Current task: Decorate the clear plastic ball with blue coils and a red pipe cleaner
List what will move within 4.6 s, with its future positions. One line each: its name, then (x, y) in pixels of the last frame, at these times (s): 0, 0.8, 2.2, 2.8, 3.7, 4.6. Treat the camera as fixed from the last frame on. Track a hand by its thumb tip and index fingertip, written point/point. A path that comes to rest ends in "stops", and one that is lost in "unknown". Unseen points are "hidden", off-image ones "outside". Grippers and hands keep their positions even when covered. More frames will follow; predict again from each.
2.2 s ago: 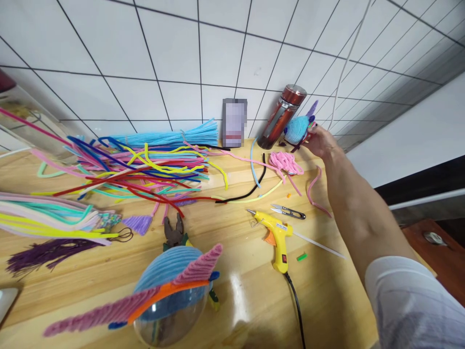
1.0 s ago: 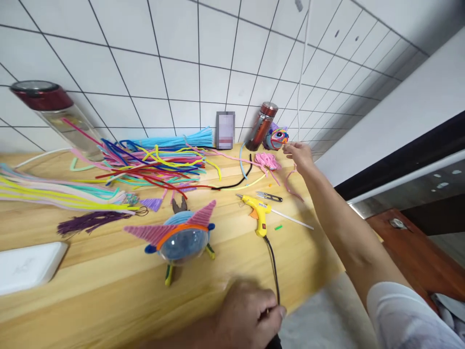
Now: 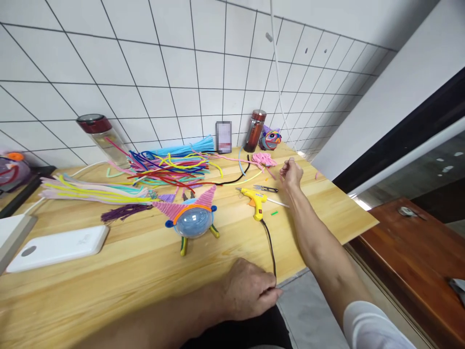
left hand: (278, 294)/(264, 298) (277, 298)/(263, 299) (284, 313)/(267, 302) (281, 314)/(266, 303) stops
right hand: (289, 154)/(285, 164) (266, 163)/(264, 166) (258, 170)/(254, 170) stops

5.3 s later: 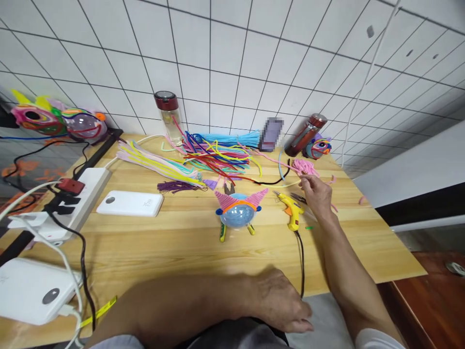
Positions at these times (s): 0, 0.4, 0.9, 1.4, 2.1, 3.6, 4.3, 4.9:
left hand: (311, 336)/(293, 318) (307, 332)/(290, 313) (301, 327)/(287, 313) (303, 329)/(287, 313) (305, 328)/(289, 312) (323, 336)/(296, 322) (229, 223)/(207, 200) (233, 222)/(220, 200)
right hand: (303, 180)/(299, 178) (301, 179)/(296, 178) (303, 179)/(296, 177) (301, 179)/(294, 177) (298, 180)/(292, 178) (291, 187)/(286, 187) (248, 227)/(252, 200) (249, 224)/(248, 201)

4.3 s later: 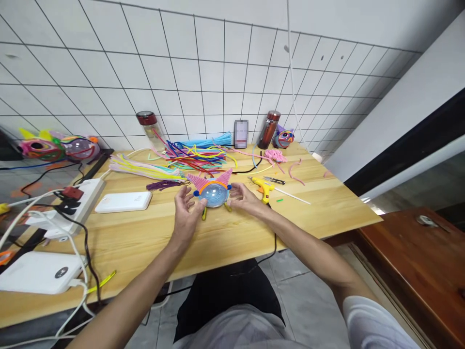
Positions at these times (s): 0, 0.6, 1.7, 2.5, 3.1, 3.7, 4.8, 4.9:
left hand: (204, 198)/(187, 187) (208, 199)/(199, 187) (207, 197)/(201, 189) (207, 195)/(201, 189) (192, 190)/(189, 187) (183, 155)/(184, 156) unknown
right hand: (224, 203)/(228, 185) (224, 200)/(224, 186) (222, 189)/(223, 191) (223, 188)/(223, 189) (245, 181)/(243, 175) (240, 171)/(238, 171) (247, 172)/(243, 171) (246, 170)/(243, 168)

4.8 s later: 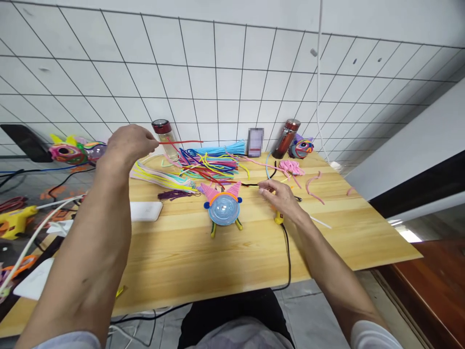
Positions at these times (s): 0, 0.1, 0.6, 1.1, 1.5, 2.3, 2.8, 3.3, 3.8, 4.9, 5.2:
red pipe cleaner: hidden (187, 137) (267, 183) (254, 180) (259, 188) (255, 199) (256, 203) (261, 212) (267, 215) (263, 248) (263, 248)
right hand: (260, 190)/(257, 188) (261, 189)/(257, 185) (259, 186)/(257, 171) (254, 178)/(256, 174) (263, 184)/(262, 182) (251, 197)/(251, 189) (257, 207)/(258, 204) (269, 221)/(268, 224) (271, 222)/(270, 222) (237, 213)/(243, 197) (230, 212)/(241, 191)

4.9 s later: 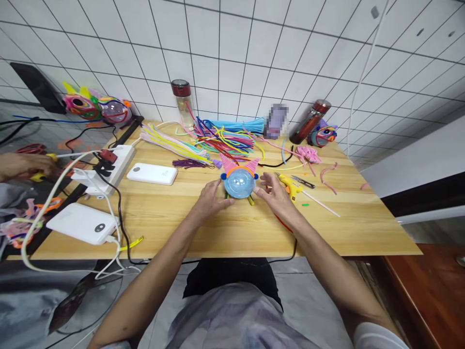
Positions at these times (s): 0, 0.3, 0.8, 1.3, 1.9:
clear ball with blue coils and pink ears: (239, 182) (240, 181) (243, 172) (247, 170) (242, 171)
left hand: (234, 200)/(224, 181) (235, 201)/(228, 181) (243, 188)/(229, 164) (251, 180)/(236, 157) (247, 181)/(235, 160)
right hand: (254, 188)/(260, 174) (246, 186)/(257, 169) (260, 176)/(256, 167) (265, 177)/(270, 158) (247, 193)/(238, 177)

